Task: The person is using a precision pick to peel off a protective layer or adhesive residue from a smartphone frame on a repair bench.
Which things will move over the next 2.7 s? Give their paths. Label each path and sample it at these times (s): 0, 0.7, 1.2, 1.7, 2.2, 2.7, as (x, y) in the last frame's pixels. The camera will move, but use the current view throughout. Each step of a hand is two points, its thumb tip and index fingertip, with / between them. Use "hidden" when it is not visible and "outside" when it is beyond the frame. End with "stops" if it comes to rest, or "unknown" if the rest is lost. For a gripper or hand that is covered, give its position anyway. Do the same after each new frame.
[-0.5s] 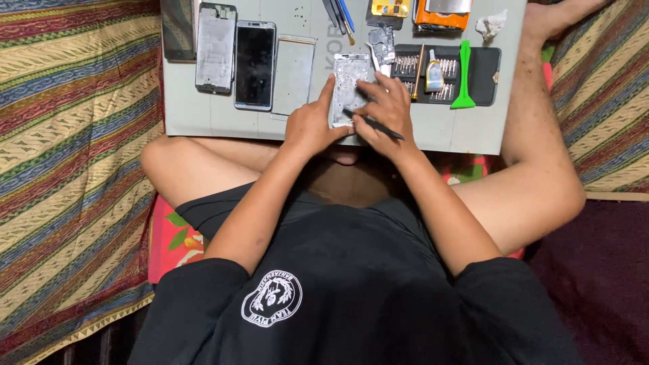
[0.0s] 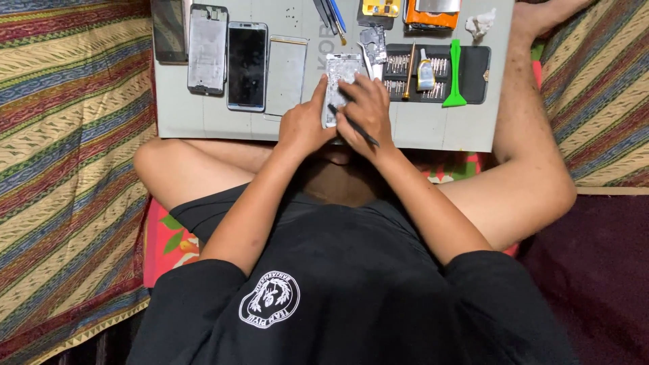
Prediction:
black precision pick: (354, 125) (366, 116) (366, 124) (370, 123) (364, 121) (366, 141)
right hand: (336, 110)/(340, 115) (351, 98)/(356, 101) (349, 105)/(355, 110) (355, 106)/(360, 108) (352, 103)/(356, 107) (355, 109)/(352, 108)

